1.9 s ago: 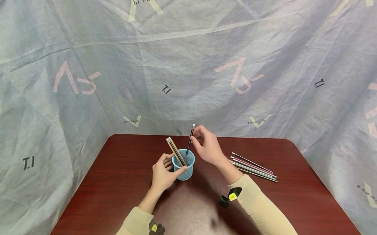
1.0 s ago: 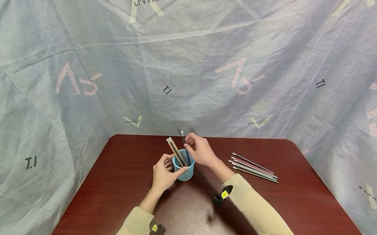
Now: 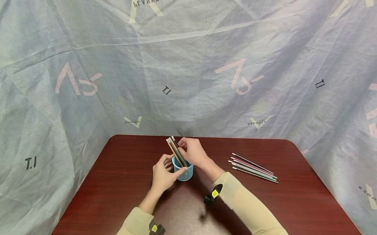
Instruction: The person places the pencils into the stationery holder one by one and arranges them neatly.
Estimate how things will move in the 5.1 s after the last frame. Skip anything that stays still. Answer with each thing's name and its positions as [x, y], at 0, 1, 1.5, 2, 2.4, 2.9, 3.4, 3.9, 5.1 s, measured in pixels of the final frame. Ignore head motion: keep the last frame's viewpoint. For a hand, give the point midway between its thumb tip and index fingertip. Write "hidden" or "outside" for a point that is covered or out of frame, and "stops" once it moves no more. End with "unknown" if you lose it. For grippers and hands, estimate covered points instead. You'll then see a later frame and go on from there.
black pencil with white lettering: [255, 175] [255, 175] [255, 175] [255, 175] [255, 175] [255, 175] [255, 175] [254, 176] [234, 151]
right hand: [180, 147] [188, 143] [208, 142] [225, 146] [237, 153] [246, 162] [248, 170] [248, 174] [233, 148]

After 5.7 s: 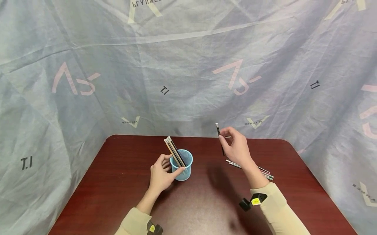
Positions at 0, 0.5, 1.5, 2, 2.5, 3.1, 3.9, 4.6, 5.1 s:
black pencil with white lettering: [220, 139] [209, 135] [189, 144] [187, 148] [182, 149] [179, 151] stops
right hand: [221, 136] [212, 132] [191, 140] [188, 144] [182, 145] [179, 147] [188, 143] [209, 145] [226, 152]

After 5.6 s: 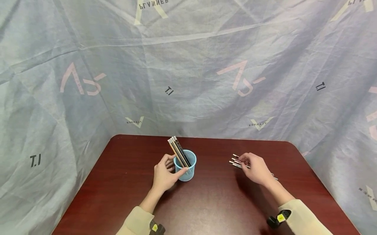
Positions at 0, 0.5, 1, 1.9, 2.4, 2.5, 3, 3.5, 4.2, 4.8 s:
green pencil: [255, 173] [255, 173] [255, 173] [254, 175] [252, 172] [251, 172] [239, 157] [228, 145] [202, 139] [185, 150]
right hand: [243, 163] [248, 167] [250, 170] [250, 174] [248, 170] [248, 168] [240, 155] [229, 141] [205, 135] [186, 147]

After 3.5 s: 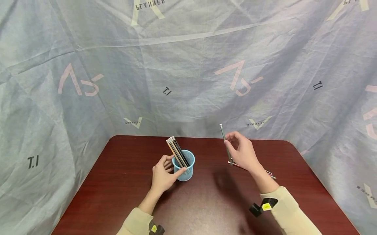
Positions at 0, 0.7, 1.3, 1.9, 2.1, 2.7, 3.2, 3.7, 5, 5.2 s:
green pencil: [226, 144] [199, 138] [183, 150] [180, 153] stops
right hand: [227, 140] [203, 135] [184, 146] [181, 153] [180, 154] [179, 154] [180, 153] [202, 144] [249, 162] [250, 168]

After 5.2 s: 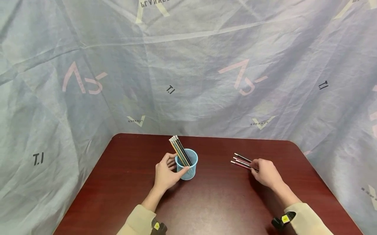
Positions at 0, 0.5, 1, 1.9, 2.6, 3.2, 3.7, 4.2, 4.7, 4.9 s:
red pencil: [253, 170] [253, 169] [252, 171] [234, 150] [216, 135] [195, 141] [189, 148] [184, 150] stops
right hand: [253, 168] [253, 171] [253, 172] [237, 151] [218, 138] [198, 141] [191, 149] [187, 152] [186, 154] [186, 155]

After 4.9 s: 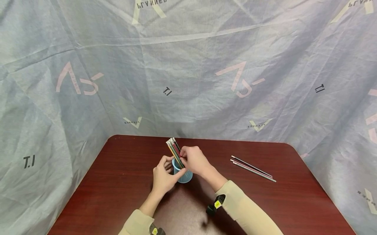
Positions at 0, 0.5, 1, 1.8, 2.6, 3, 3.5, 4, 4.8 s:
right hand: [183, 157] [183, 157] [190, 152] [222, 143] [246, 151] [254, 159] [257, 170] [256, 173] [253, 172]

